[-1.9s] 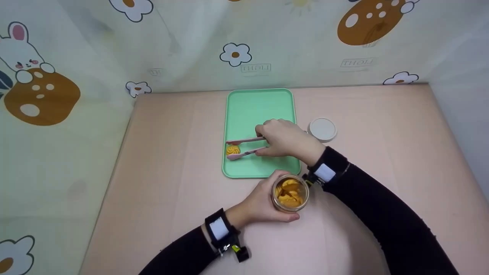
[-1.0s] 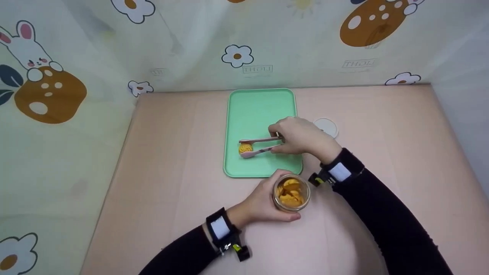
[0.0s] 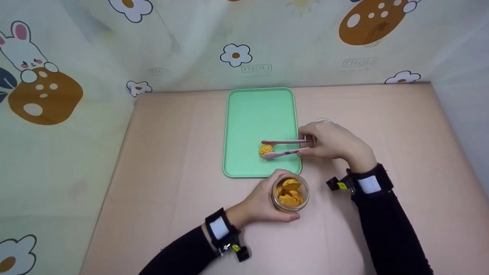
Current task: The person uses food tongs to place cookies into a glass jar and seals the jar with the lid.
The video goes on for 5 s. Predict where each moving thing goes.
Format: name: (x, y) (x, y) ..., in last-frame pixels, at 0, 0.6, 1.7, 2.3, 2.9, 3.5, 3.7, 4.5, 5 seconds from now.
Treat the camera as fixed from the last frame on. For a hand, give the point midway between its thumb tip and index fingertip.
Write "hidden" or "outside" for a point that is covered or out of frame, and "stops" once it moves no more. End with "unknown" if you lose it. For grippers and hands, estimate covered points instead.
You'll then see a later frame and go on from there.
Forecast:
pink food tongs: (300, 146) (310, 140) (338, 182) (334, 182) (329, 185) (331, 167) (324, 150) (285, 137) (287, 135)
yellow swirl cookie: (266, 150) (274, 142) (291, 187) (285, 189) stops
right hand: (299, 152) (313, 148) (340, 191) (336, 190) (333, 193) (332, 175) (322, 157) (280, 140) (286, 134)

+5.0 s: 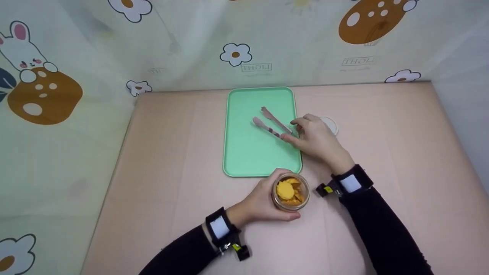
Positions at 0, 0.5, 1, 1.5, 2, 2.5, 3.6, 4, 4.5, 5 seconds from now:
round white jar lid: (324, 128) (323, 126) (326, 115) (305, 160) (289, 193) stops
right hand: (286, 133) (313, 125) (315, 117) (295, 168) (280, 203) (278, 194) (281, 194) (281, 199) (281, 195) (275, 200)

